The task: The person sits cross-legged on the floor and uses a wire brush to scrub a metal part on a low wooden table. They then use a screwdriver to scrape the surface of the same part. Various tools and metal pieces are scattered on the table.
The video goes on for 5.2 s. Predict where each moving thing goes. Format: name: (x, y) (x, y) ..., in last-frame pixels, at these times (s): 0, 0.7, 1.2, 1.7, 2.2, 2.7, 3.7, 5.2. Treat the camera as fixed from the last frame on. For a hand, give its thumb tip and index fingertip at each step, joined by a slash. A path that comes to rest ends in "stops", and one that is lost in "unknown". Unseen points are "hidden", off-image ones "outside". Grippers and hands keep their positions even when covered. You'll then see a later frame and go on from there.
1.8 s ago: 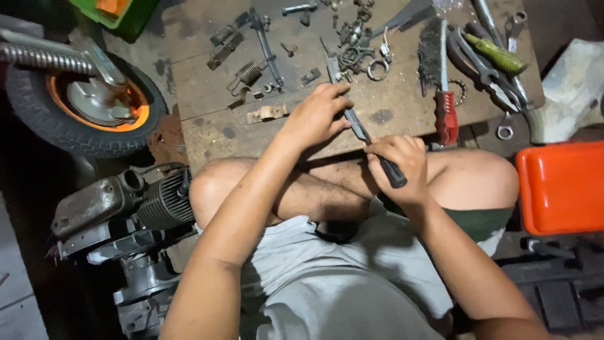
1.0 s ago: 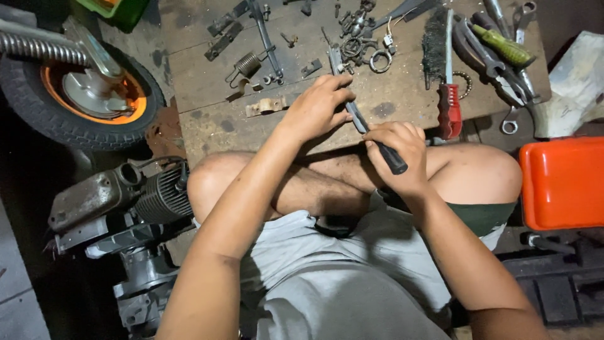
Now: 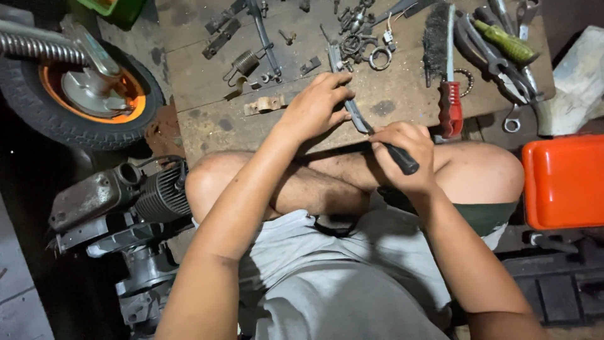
black-handled screwdriver: (392, 149) (395, 155) (388, 156) (405, 149) (396, 151) (388, 158) (382, 158) (378, 159)
right hand: (375, 142)/(371, 139) (381, 146)/(375, 149) (373, 146)/(370, 147) (388, 144)/(384, 146) (382, 141)/(371, 141) (372, 151)/(367, 150) (368, 148)/(363, 146) (365, 148)/(359, 144)

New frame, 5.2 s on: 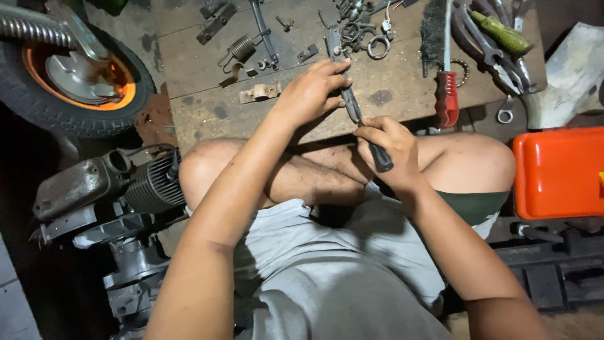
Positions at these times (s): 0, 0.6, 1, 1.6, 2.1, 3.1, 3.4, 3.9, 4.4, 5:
black-handled screwdriver: (375, 147) (377, 146) (390, 141) (388, 143) (383, 146) (391, 144) (379, 146) (383, 143) (391, 140) (383, 145)
right hand: (361, 136)/(355, 132) (364, 135)/(358, 133) (375, 131)/(369, 133) (375, 131)/(366, 129) (371, 136)/(365, 134) (376, 137)/(369, 137) (367, 136)/(361, 135) (368, 133)/(360, 133) (377, 132)/(370, 135) (370, 138)/(363, 136)

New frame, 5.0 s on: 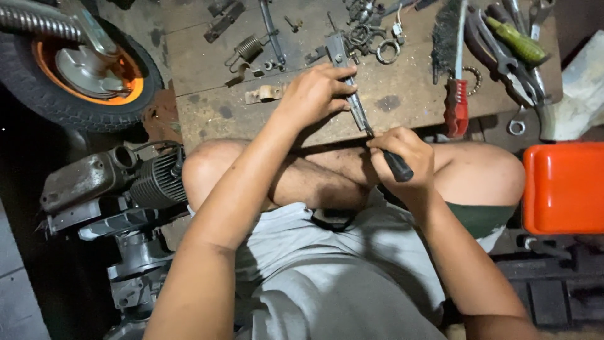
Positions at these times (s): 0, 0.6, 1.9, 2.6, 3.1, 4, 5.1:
black-handled screwdriver: (389, 156) (415, 147) (404, 135) (399, 132) (415, 121) (394, 129) (415, 125)
long grey metal bracket: (346, 82) (340, 90) (346, 90) (365, 102) (368, 104) (367, 108) (363, 108)
left hand: (351, 107)/(356, 89) (354, 106)/(350, 86) (345, 107)/(350, 71) (349, 126)/(355, 100) (362, 131)/(358, 104) (355, 128)/(357, 102) (347, 124)/(356, 102)
right hand: (376, 148)/(369, 146) (401, 135)/(397, 135) (389, 123)/(389, 120) (377, 121)/(381, 118) (397, 107)/(400, 104) (379, 117)/(381, 118) (404, 114)/(401, 113)

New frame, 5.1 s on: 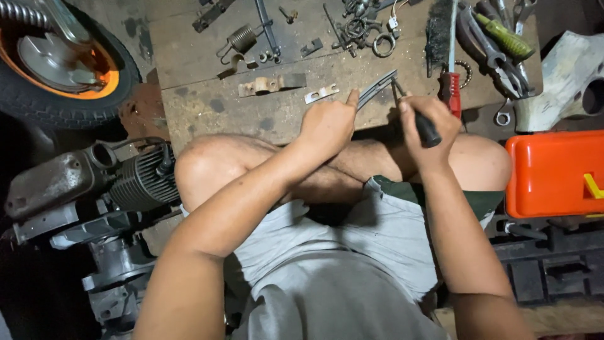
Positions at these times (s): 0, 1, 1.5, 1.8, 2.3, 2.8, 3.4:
black-handled screwdriver: (415, 116) (415, 115) (402, 124) (410, 119) (396, 128) (413, 114) (404, 119)
right hand: (404, 105)/(402, 104) (400, 105)/(400, 104) (389, 118)/(387, 118) (397, 108)/(396, 108) (381, 120)/(381, 119) (400, 103)/(399, 101) (393, 110)/(394, 109)

